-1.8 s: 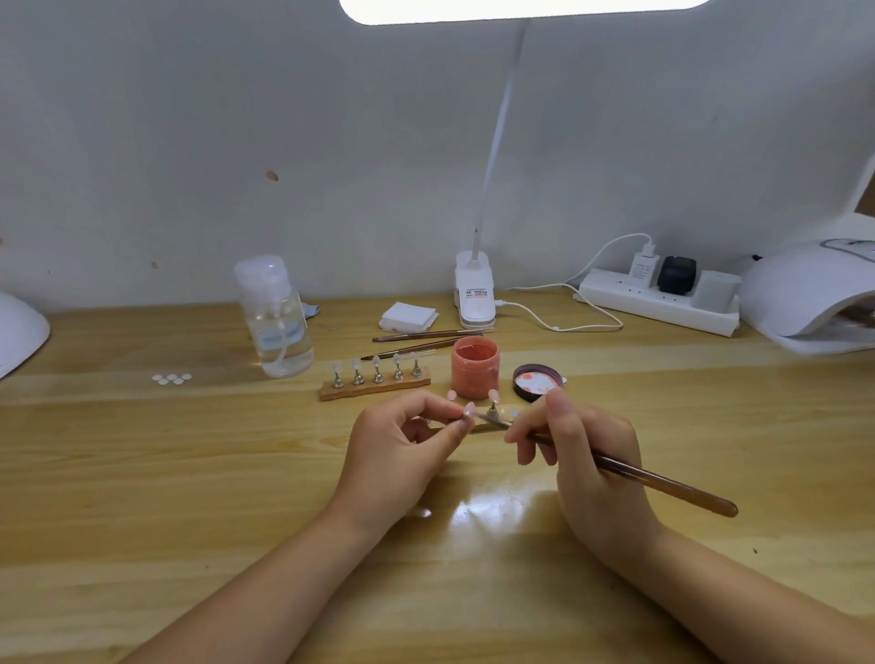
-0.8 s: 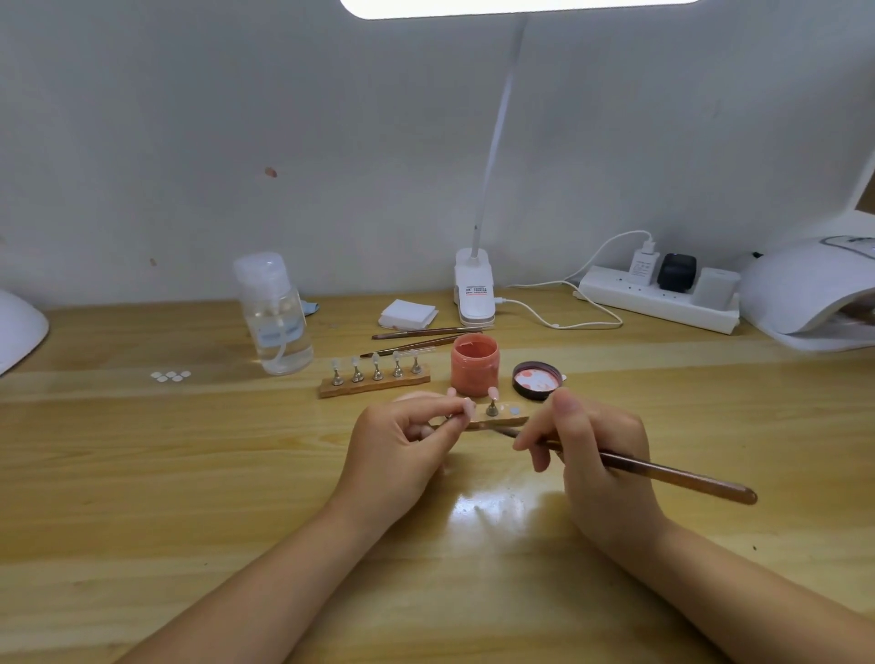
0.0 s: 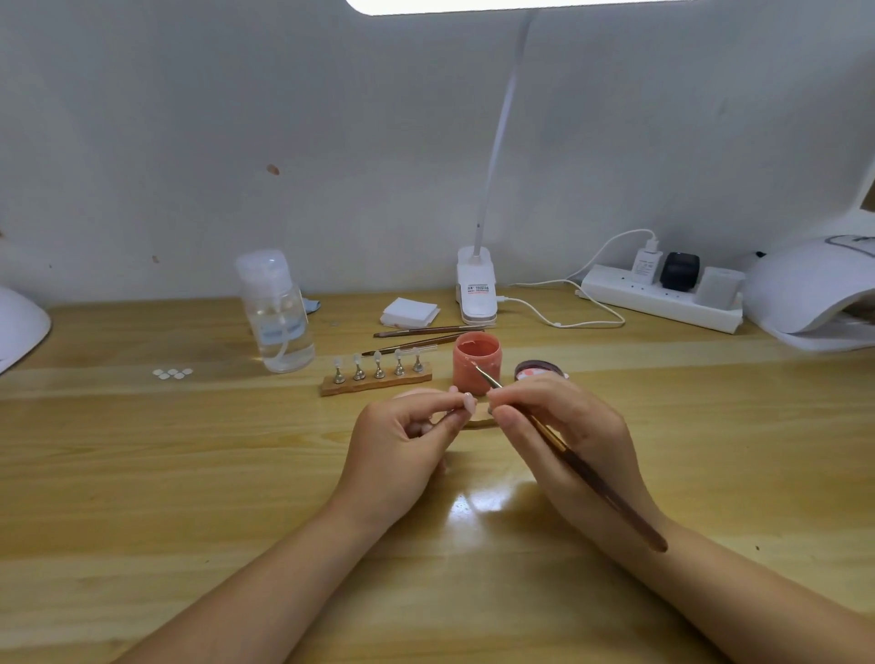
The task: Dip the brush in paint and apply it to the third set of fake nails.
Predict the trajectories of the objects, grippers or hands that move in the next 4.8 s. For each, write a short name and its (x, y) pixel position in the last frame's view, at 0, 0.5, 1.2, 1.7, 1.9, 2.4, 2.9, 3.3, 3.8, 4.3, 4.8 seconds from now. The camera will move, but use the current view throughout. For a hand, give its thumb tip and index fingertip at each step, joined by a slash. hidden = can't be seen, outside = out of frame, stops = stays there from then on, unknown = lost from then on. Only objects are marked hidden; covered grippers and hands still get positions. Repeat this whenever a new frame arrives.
copper-handled nail brush: (569, 456) (589, 463) (611, 485) (593, 477) (594, 480) (612, 471) (623, 446) (563, 445) (563, 445) (584, 404) (578, 408)
fake nail on metal holder: (469, 404) (470, 405) (469, 405) (469, 408) (472, 407) (471, 404) (481, 410) (483, 409) (487, 412) (524, 379) (520, 394)
left hand: (471, 411)/(484, 399) (473, 412)/(485, 394) (468, 413)/(484, 403) (472, 414)/(485, 397) (468, 413)/(485, 401) (467, 413)/(484, 404) (484, 421)/(494, 408) (484, 425)/(500, 407) (493, 431)/(508, 411) (436, 400)/(434, 357) (443, 407)/(438, 402)
right hand: (498, 404)/(486, 391) (523, 387)/(487, 408) (522, 401)/(502, 442) (517, 398)/(496, 430) (512, 401)/(496, 440) (538, 386)/(504, 440) (576, 363)/(515, 387) (471, 424)/(499, 396) (480, 418)/(498, 399) (518, 383)/(535, 373) (514, 395)/(530, 384)

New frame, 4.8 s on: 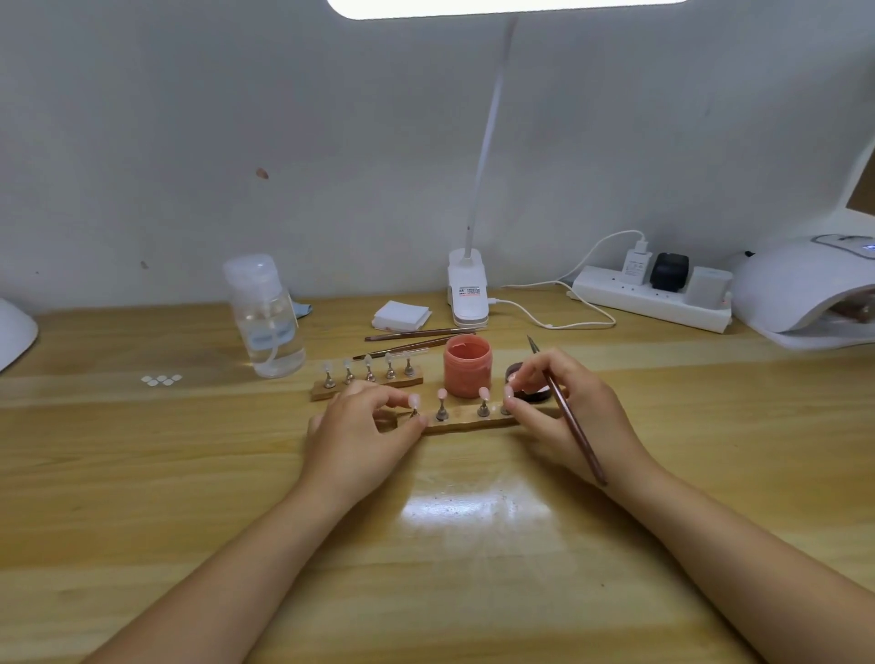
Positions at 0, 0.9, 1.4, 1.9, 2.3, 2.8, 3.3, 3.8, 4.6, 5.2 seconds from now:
copper-handled nail brush: (567, 409) (507, 294) (515, 285) (555, 284) (553, 321) (537, 446) (558, 454) (556, 446) (554, 449) (534, 444)
left hand: (433, 411)/(428, 405) (426, 407)/(430, 405) (433, 398)/(435, 397) stops
right hand: (504, 397)/(519, 386) (457, 278)/(484, 321) (473, 265)/(488, 302) (517, 265)/(525, 299) (515, 282)/(489, 319) (467, 381)/(457, 409) (486, 378)/(465, 426) (490, 377)/(467, 422) (487, 382)/(468, 418) (469, 387)/(458, 415)

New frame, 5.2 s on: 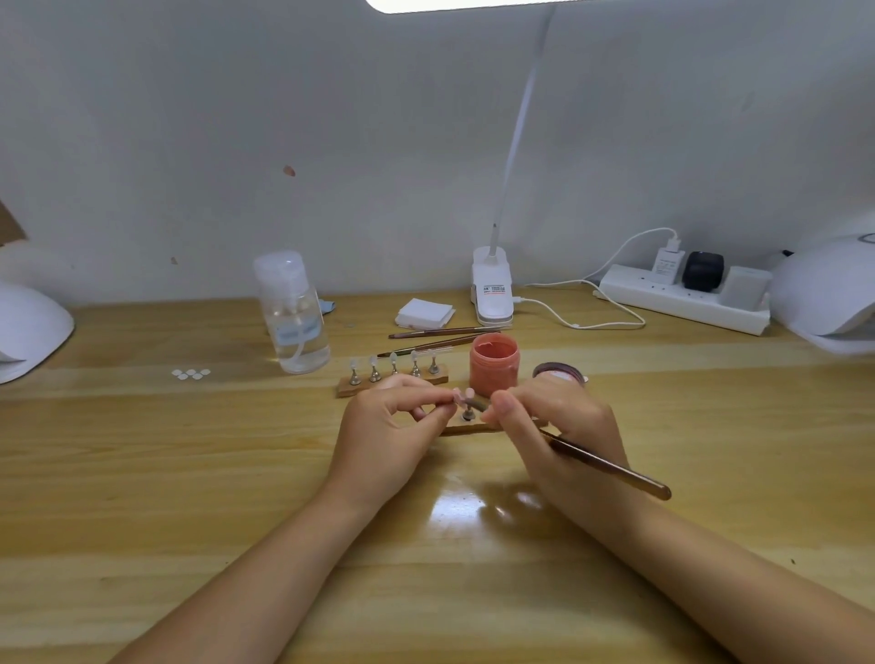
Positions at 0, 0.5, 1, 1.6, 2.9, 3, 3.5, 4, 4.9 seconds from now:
copper-handled nail brush: (569, 448) (581, 447) (582, 452) (563, 442) (574, 456) (583, 456) (573, 445) (567, 444) (657, 381)
left hand: (458, 404)/(470, 393) (460, 399)/(457, 400) (457, 401)/(457, 402) (460, 404)/(459, 404) (457, 401)/(456, 403) (457, 400)/(455, 401) (458, 397)/(454, 403) (457, 399)/(455, 399) (453, 405)/(448, 393)
right hand: (502, 387)/(488, 416) (527, 378)/(497, 410) (518, 386)/(486, 429) (510, 379)/(479, 417) (501, 394)/(480, 441) (511, 387)/(486, 435) (517, 377)/(486, 419) (510, 378)/(483, 418) (602, 317)/(613, 323)

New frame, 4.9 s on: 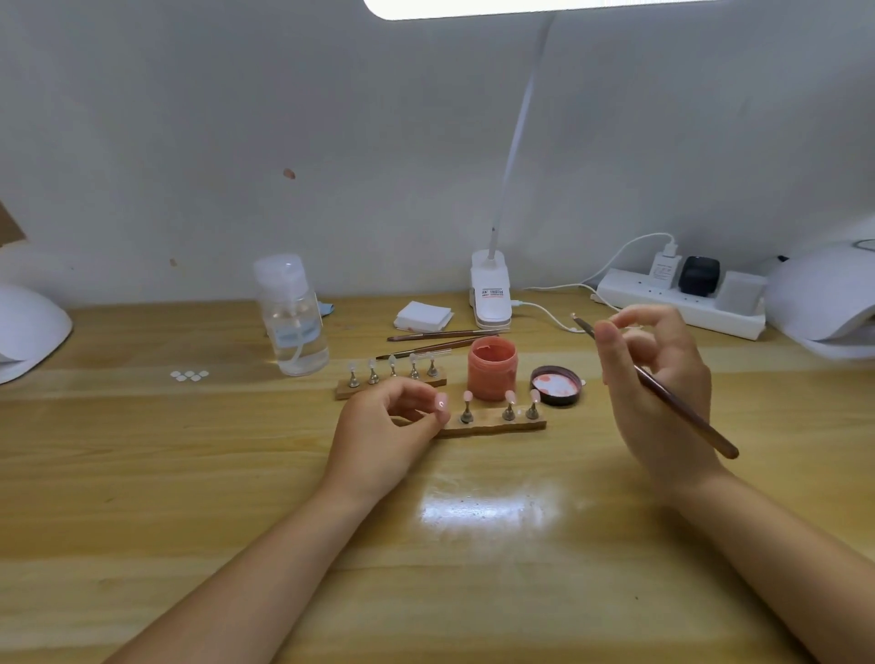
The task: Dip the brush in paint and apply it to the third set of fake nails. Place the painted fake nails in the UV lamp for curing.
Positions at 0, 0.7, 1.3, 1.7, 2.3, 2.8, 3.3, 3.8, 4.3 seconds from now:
copper-handled nail brush: (654, 385) (590, 448) (574, 444) stops
wooden stand with pink nails: (485, 422) (488, 420) (486, 403) (518, 407) (755, 291) outside outside outside outside
fake nail on metal holder: (533, 405) (533, 405) (534, 386) (570, 399) (794, 329) outside hidden hidden hidden
fake nail on metal holder: (440, 404) (440, 411) (435, 398) (460, 399) (698, 262) outside hidden hidden hidden
left hand: (451, 408)/(447, 396) (466, 421)/(447, 368) (453, 412)/(444, 374) (479, 416)/(465, 365) (691, 269)/(710, 231) (793, 304)/(831, 293) (753, 323)/(778, 310) stops
right hand: (600, 321)/(610, 327) (590, 433)/(568, 410) (599, 439)/(560, 415) (558, 429)/(562, 401) (784, 340)/(790, 309) outside outside outside outside

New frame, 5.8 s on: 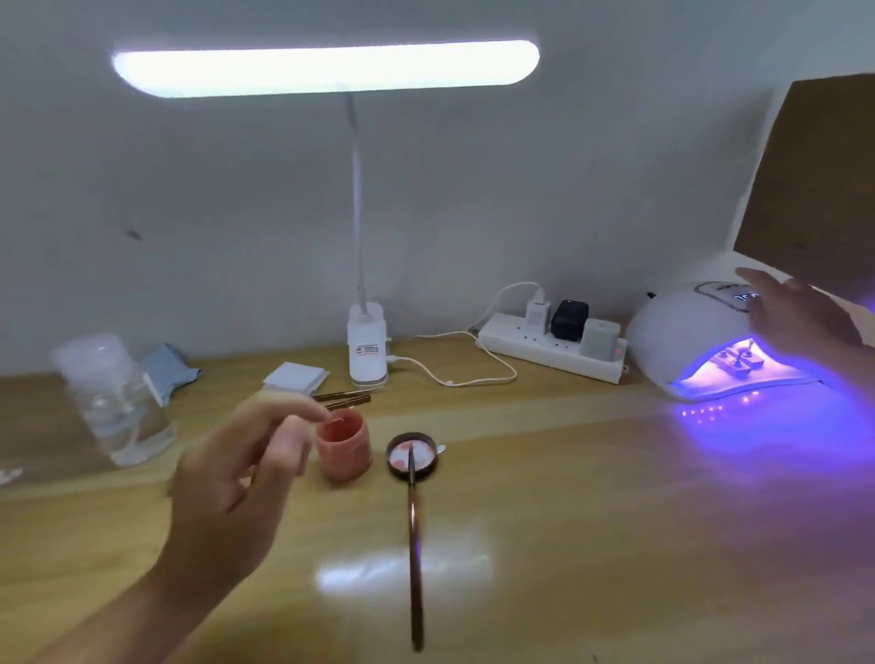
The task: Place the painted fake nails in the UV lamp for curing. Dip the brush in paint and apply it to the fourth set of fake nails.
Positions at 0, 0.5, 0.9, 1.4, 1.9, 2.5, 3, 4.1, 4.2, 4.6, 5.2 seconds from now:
copper-handled nail brush: (414, 545) (414, 545) (420, 541) (420, 415) (423, 448) (434, 441) (417, 402) (360, 368) (378, 355) (410, 360) (428, 353)
wooden stand with clear nails: (253, 465) (253, 465) (253, 465) (233, 472) (216, 500) (278, 549) (325, 525) (336, 513) (336, 513) (328, 517) (328, 517)
fake nail on metal holder: hidden hidden hidden (168, 472) (143, 527) (190, 533) (245, 516) (256, 516) (255, 516) (256, 513) (263, 510)
left hand: (290, 420)/(334, 423) (182, 466)/(219, 463) (182, 459)/(205, 450) (195, 474)/(153, 411) (186, 534)/(178, 456) (225, 507)/(195, 440) (283, 531)/(282, 449) (301, 528)/(288, 465) (301, 528)/(286, 468) (293, 518)/(276, 511) (287, 511)/(289, 502)
right hand: (752, 297)/(741, 268) (445, 436)/(423, 438) (433, 491)/(423, 499) (401, 342)/(403, 393) (399, 387)/(394, 415) (408, 377)/(402, 415) (371, 352)/(367, 393) (332, 355)/(347, 388) (350, 340)/(359, 375) (383, 346)/(389, 372) (409, 340)/(409, 366)

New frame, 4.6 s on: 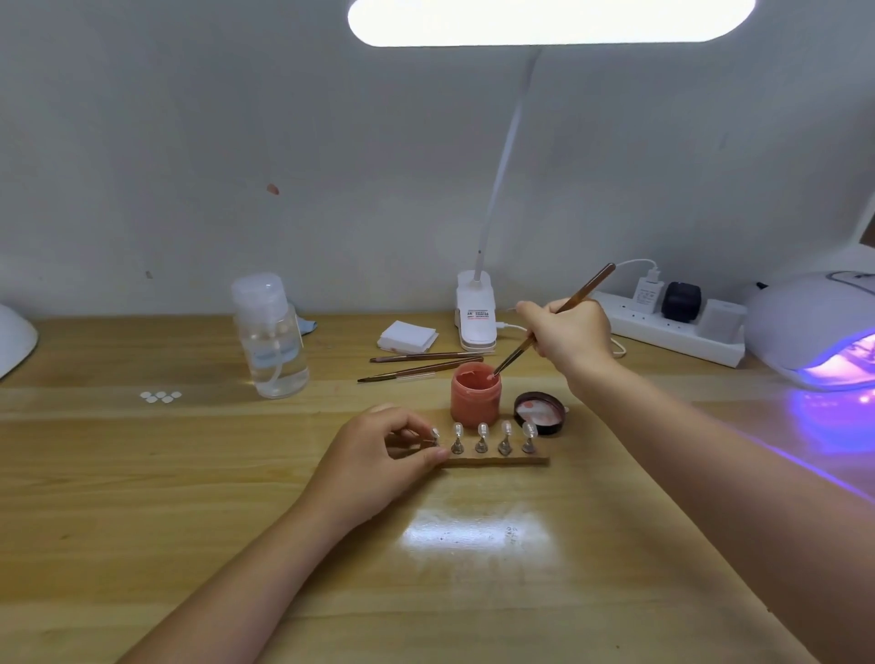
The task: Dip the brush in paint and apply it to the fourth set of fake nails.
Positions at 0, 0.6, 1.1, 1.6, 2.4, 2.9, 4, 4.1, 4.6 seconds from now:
copper-handled nail brush: (554, 319) (576, 312) (570, 321) (586, 397) (552, 475) (550, 472) (562, 471) (571, 474) (556, 474)
right hand: (522, 306)/(528, 330) (549, 301)/(554, 324) (543, 312)/(545, 335) (552, 331)/(504, 367) (489, 410)/(464, 442) (492, 409)/(464, 440) (503, 412)/(478, 462) (507, 412)/(480, 462) (494, 409)/(470, 448)

